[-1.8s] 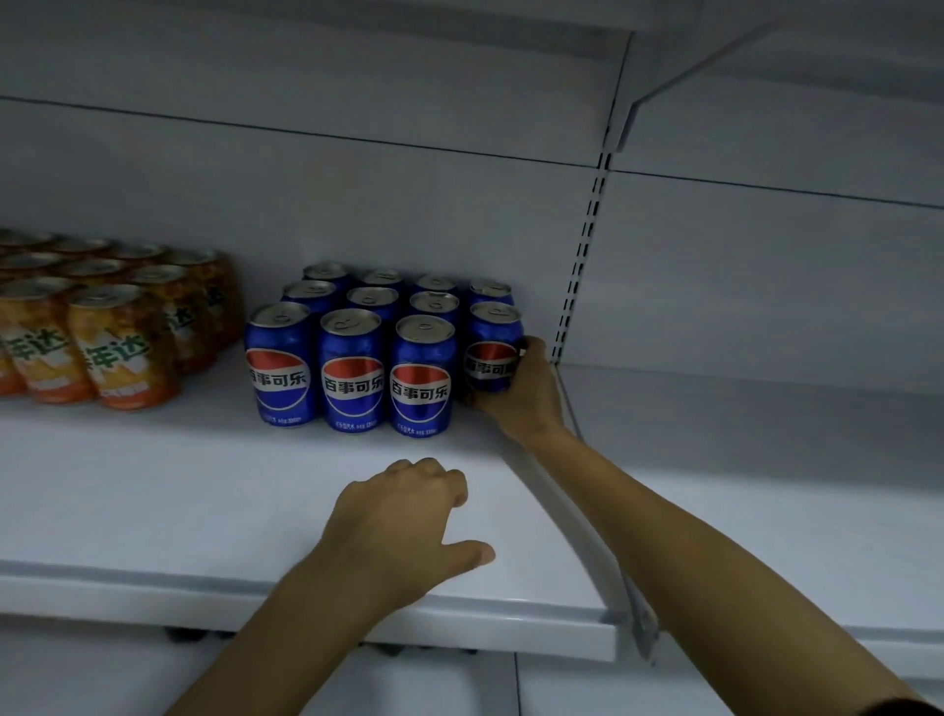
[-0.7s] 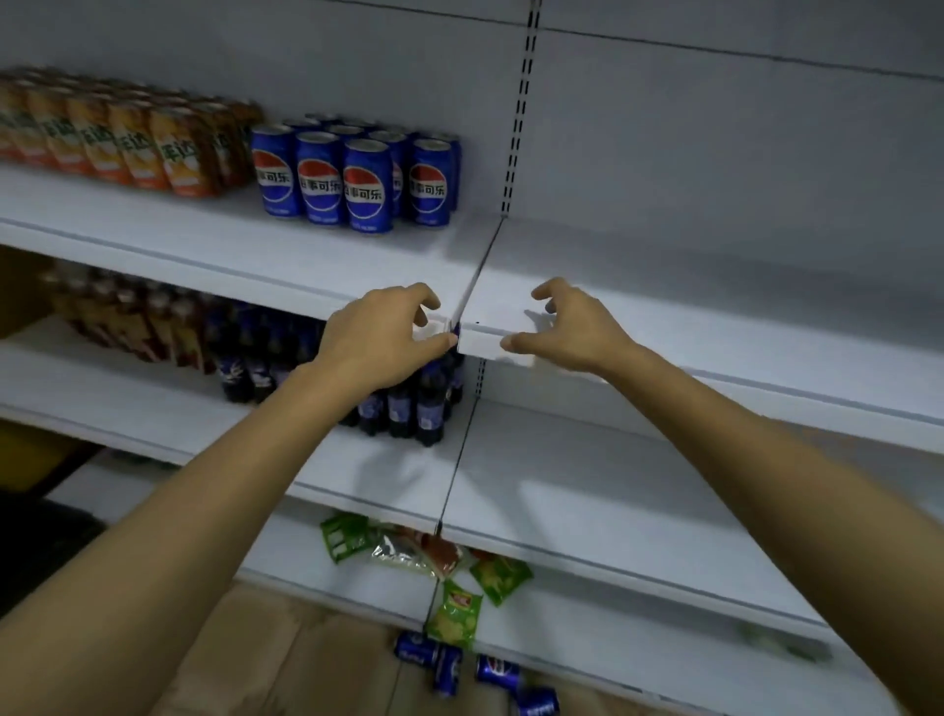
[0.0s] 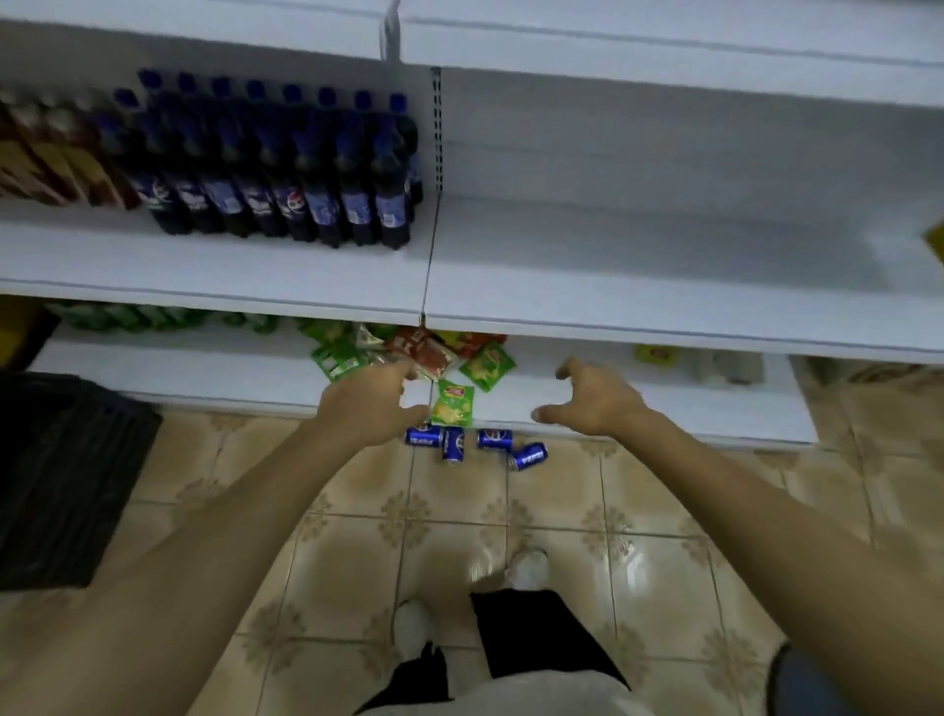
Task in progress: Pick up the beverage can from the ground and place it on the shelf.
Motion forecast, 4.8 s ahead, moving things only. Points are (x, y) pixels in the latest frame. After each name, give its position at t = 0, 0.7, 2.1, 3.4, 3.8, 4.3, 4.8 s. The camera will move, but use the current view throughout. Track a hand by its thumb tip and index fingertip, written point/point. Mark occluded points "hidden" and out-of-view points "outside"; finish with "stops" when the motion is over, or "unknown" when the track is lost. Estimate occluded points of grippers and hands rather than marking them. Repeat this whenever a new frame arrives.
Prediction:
blue Pepsi can: (528, 455) (528, 455) (581, 470) (542, 68) outside outside outside
left hand: (435, 405)/(415, 373) (537, 517)/(535, 500) (576, 453)/(575, 465) (468, 60)/(527, 64) outside (276, 21)/outside (278, 24)/outside
right hand: (528, 411)/(557, 373) (581, 529)/(586, 539) (590, 461)/(567, 468) (557, 56)/outside outside outside outside

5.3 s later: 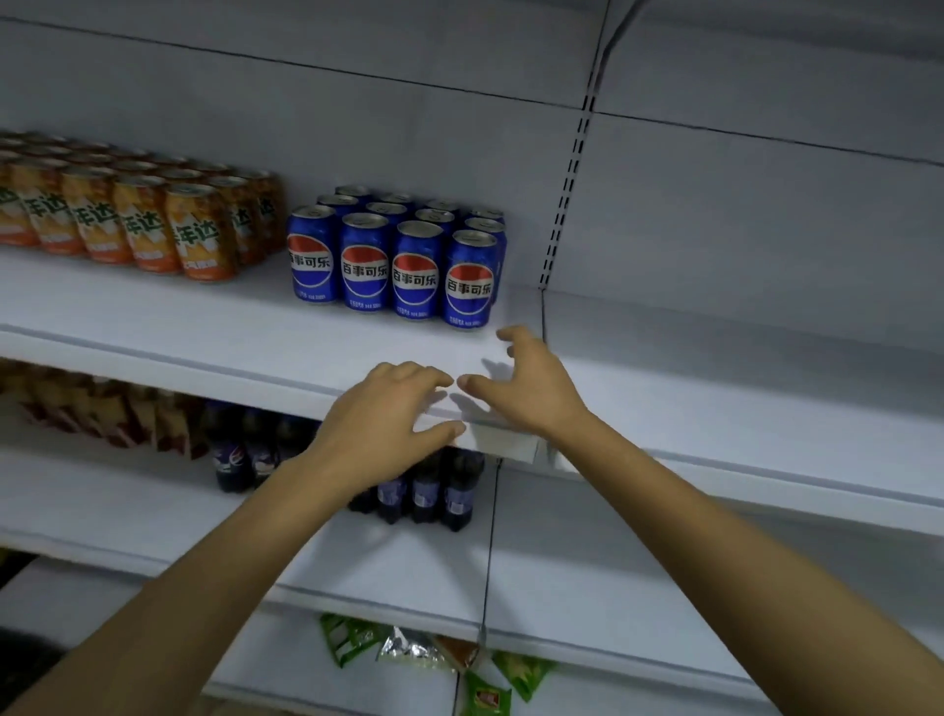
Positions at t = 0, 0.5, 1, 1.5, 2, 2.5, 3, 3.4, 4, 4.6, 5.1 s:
blue Pepsi can: outside outside outside outside outside outside outside outside (583, 411) (549, 275) (523, 262)
left hand: (463, 419)/(454, 372) outside outside outside outside outside outside outside (505, 409)/(574, 424) (524, 462)/(531, 384) (478, 435)/(497, 391)
right hand: (458, 375)/(498, 328) outside outside outside outside outside outside outside (499, 472)/(659, 299) (526, 285)/(568, 244) (497, 296)/(536, 255)

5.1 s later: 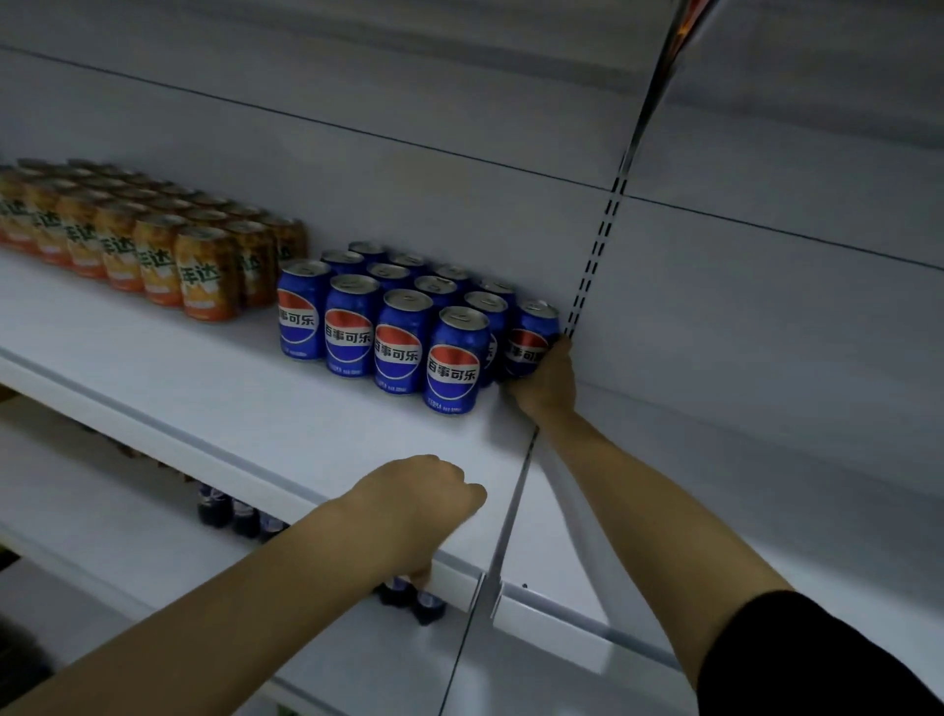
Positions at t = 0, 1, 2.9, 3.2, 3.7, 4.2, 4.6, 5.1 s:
blue Pepsi can: hidden hidden outside outside outside outside outside (649, 711)
left hand: (416, 552)/(456, 497) (470, 566)/(464, 491) outside outside outside outside outside outside/(619, 600)
right hand: (493, 376)/(546, 337) (502, 401)/(552, 373) outside outside outside outside outside outside/(659, 658)

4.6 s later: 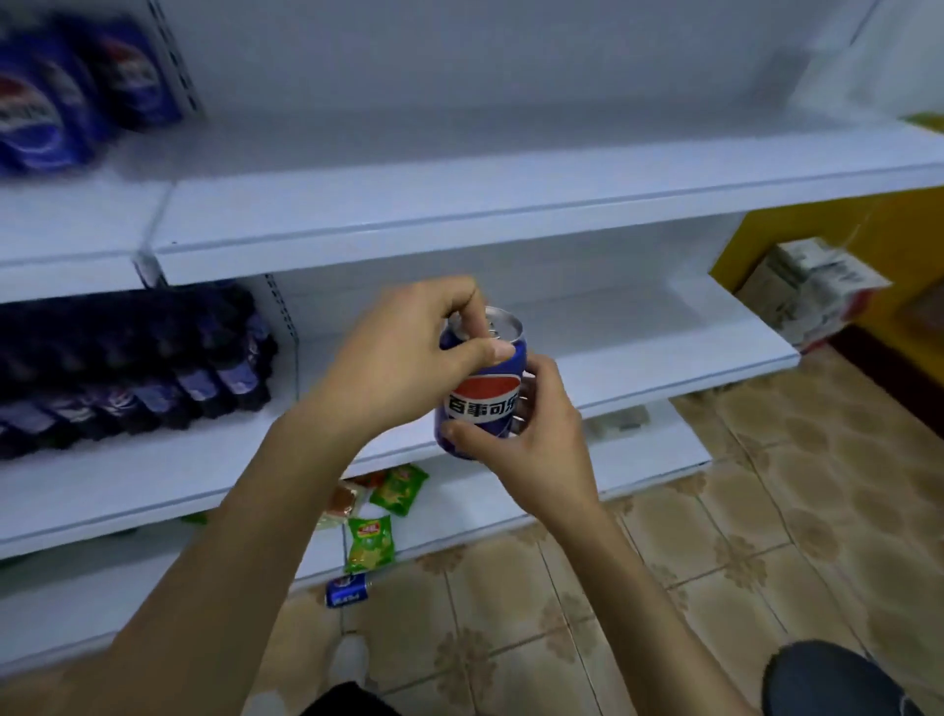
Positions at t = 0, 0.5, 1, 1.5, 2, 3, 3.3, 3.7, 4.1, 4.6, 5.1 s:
blue Pepsi can: (481, 384) (160, 182) (80, 74) (105, 77) (55, 53) stops
blue Pepsi can: (347, 590) (347, 590) (347, 590) (347, 590) (347, 590) (347, 590) (347, 590) (347, 590) (348, 586) (364, 670) (367, 643)
left hand: (512, 334)/(489, 339) (235, 274)/(137, 142) (26, 217)/(11, 161) (44, 246)/(81, 182) (33, 246)/(95, 213) (252, 697)/(264, 635) (294, 665)/(294, 651) (333, 616)/(321, 623) (342, 585)/(338, 590) (375, 640)/(352, 647) (382, 656)/(400, 557)
right hand: (444, 428)/(493, 359) (136, 231)/(196, 174) (56, 104)/(119, 63) (99, 140)/(145, 90) (59, 125)/(95, 105) (342, 681)/(392, 634) (364, 666)/(392, 664) (355, 632)/(376, 634) (355, 584)/(367, 583) (375, 686)/(367, 694) (345, 678)/(407, 624)

